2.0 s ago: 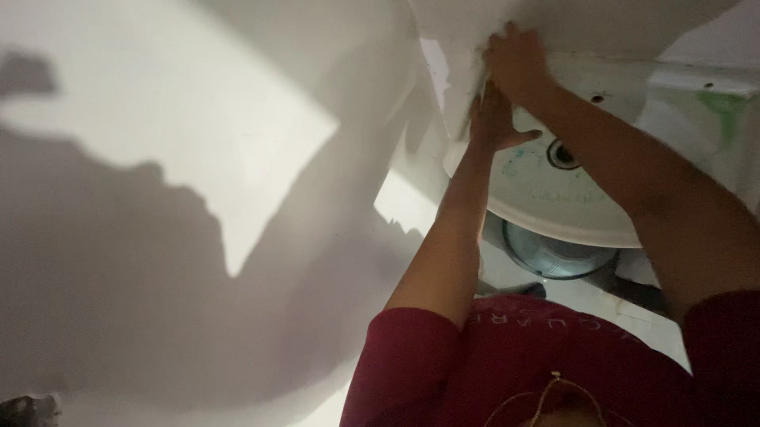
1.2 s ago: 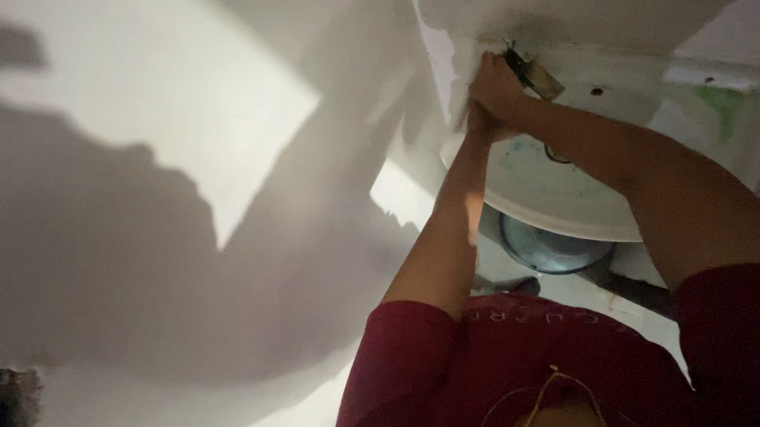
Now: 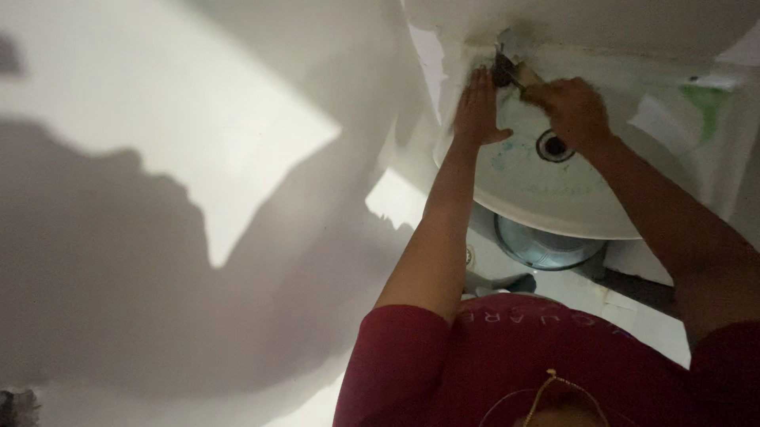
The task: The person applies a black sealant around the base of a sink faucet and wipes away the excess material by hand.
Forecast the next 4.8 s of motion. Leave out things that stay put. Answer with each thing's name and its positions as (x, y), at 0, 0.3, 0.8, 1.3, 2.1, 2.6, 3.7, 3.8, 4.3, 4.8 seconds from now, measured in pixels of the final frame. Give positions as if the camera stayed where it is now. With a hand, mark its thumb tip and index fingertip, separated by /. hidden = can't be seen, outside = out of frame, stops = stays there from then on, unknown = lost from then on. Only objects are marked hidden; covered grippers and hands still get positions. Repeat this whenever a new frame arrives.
dark scrubbing pad: (531, 95) (541, 75) (560, 140) stops
metal faucet handle: (507, 43) (507, 43) (507, 43) (513, 40) (492, 33) stops
left hand: (509, 134)/(488, 73) (511, 135)/(489, 72) (510, 133)/(486, 72) (517, 131)/(489, 68) (519, 127)/(488, 75) (522, 101)/(487, 65) (501, 90)/(507, 89) (503, 83)/(516, 78) (503, 86)/(518, 79) (498, 79)/(521, 67)
right hand: (542, 110)/(528, 101) (538, 81)/(537, 68) (561, 80)/(569, 61) (501, 51)/(516, 37) (543, 103)/(534, 99) (585, 57)/(566, 47) (569, 59)/(551, 55) (552, 46)/(540, 49) (552, 58)/(548, 61) (528, 89)/(510, 85)

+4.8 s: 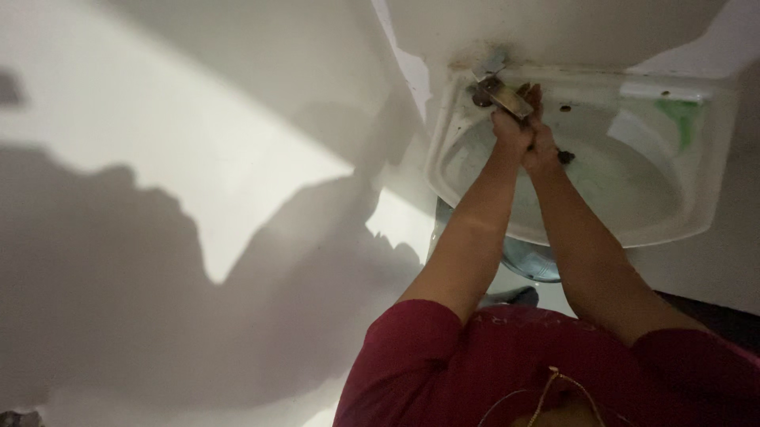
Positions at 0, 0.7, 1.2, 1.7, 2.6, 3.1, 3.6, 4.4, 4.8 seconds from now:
left hand: (500, 98)/(522, 86) (515, 98)/(527, 96) (497, 106)/(507, 92) (497, 107)/(505, 103) (514, 104)/(523, 115) (504, 107)/(512, 112) (490, 92)/(499, 89) (495, 91)/(505, 84) (487, 99)/(500, 85)
right hand: (530, 108)/(512, 104) (530, 107)/(517, 122) (543, 109)/(528, 104) (535, 123)/(521, 119) (563, 112)/(557, 112) (585, 101)/(577, 104) (569, 91)/(560, 96) (541, 98)/(530, 97) (535, 100)/(523, 94)

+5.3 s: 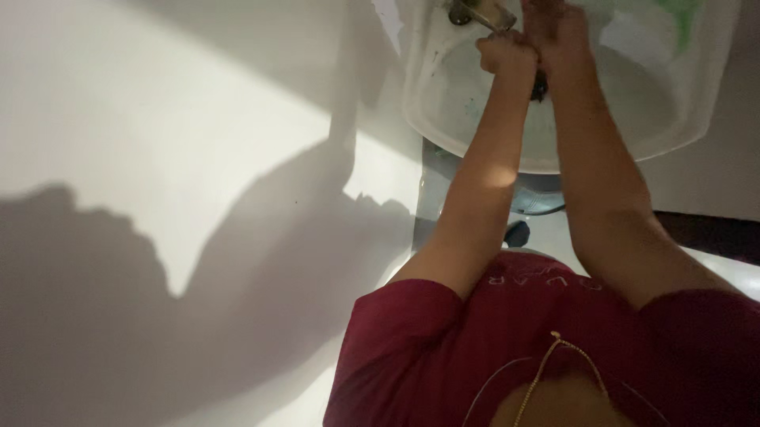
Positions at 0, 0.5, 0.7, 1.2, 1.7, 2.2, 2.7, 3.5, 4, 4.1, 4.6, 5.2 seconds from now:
left hand: (481, 23)/(500, 27) outside (477, 31)/(485, 19) (483, 35)/(490, 32) (476, 42)/(489, 31) (474, 18)/(493, 3) (482, 33)/(494, 19) (483, 35)/(494, 17) (480, 57)/(487, 48) (481, 57)/(487, 50) (485, 53)/(497, 42) (494, 44)/(508, 26)
right hand: (562, 8)/(544, 1) outside (554, 10)/(534, 3) (533, 27)/(520, 20) (529, 34)/(518, 27) outside (539, 28)/outside (584, 22)/outside (505, 39)/outside (500, 47)/(512, 16) (518, 25)/(510, 24) (516, 18)/(506, 17)

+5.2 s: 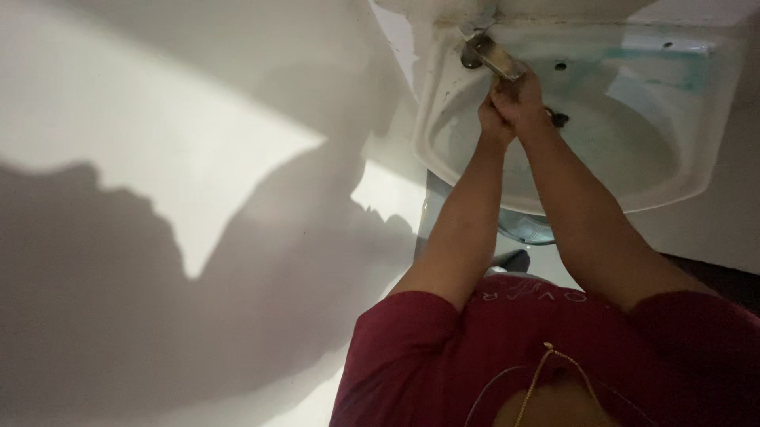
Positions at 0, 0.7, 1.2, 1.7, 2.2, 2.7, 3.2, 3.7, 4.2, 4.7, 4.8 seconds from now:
left hand: (497, 86)/(510, 71) (499, 113)/(511, 96) (510, 79)/(523, 70) (509, 47)/(523, 32) (480, 13)/outside (484, 65)/(497, 49) (507, 69)/(519, 61) outside (479, 73)/(476, 72) (489, 44)/(481, 10) (483, 38)/(483, 14)
right hand: (518, 64)/(509, 63) (515, 93)/(511, 96) (514, 80)/(511, 86) outside outside (523, 64)/(507, 53) (540, 64)/(529, 61) outside (545, 47)/(527, 44) (526, 62)/(527, 58) (543, 37)/(533, 32)

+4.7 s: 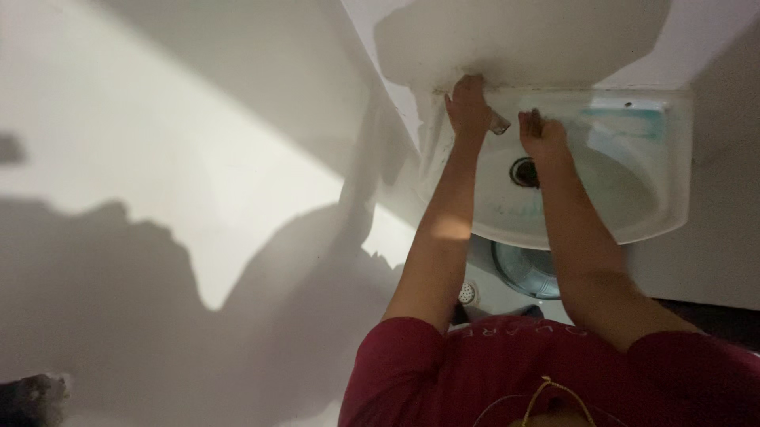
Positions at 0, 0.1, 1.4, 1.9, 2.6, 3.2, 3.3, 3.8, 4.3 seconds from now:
dark scrubbing pad: (532, 174) (532, 174) (495, 117) (513, 129) (589, 114) (647, 116) (686, 115) (681, 105) (679, 134)
left hand: (481, 104)/(473, 76) (476, 99)/(475, 79) (492, 134)/(467, 106) (506, 146)/(475, 109) (507, 155)/(469, 117) (511, 158)/(470, 117) stops
right hand: (516, 120)/(518, 116) (529, 99)/(521, 95) (498, 114)/(495, 107) (515, 122)/(512, 113) (585, 125)/(587, 117) (629, 121)/(630, 117) (656, 116)/(666, 111) (656, 111)/(662, 113) (661, 147)/(667, 150)

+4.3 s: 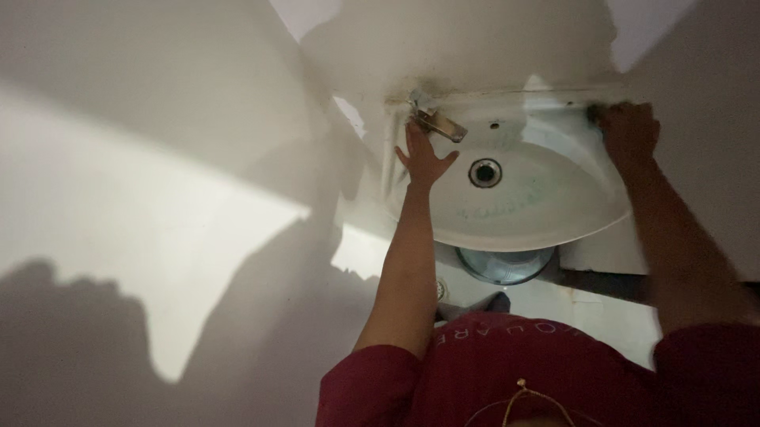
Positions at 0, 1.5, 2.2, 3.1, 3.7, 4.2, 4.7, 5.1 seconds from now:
dark scrubbing pad: (596, 114) (599, 127) (479, 166) (532, 179) (450, 179) hidden hidden hidden
left hand: (460, 156)/(416, 123) (449, 149)/(413, 122) (447, 147)/(415, 119) (446, 146)/(416, 117) (442, 143)/(413, 113) (465, 153)/(429, 125) (496, 185)/(486, 182) (506, 192)/(492, 188)
right hand: (593, 122)/(599, 124) (595, 126)/(602, 127) (476, 172)/(480, 169) (513, 183)/(519, 179) (458, 194)/(461, 184) (445, 197)/(447, 188) (460, 214)/(461, 205) (466, 205)/(467, 195)

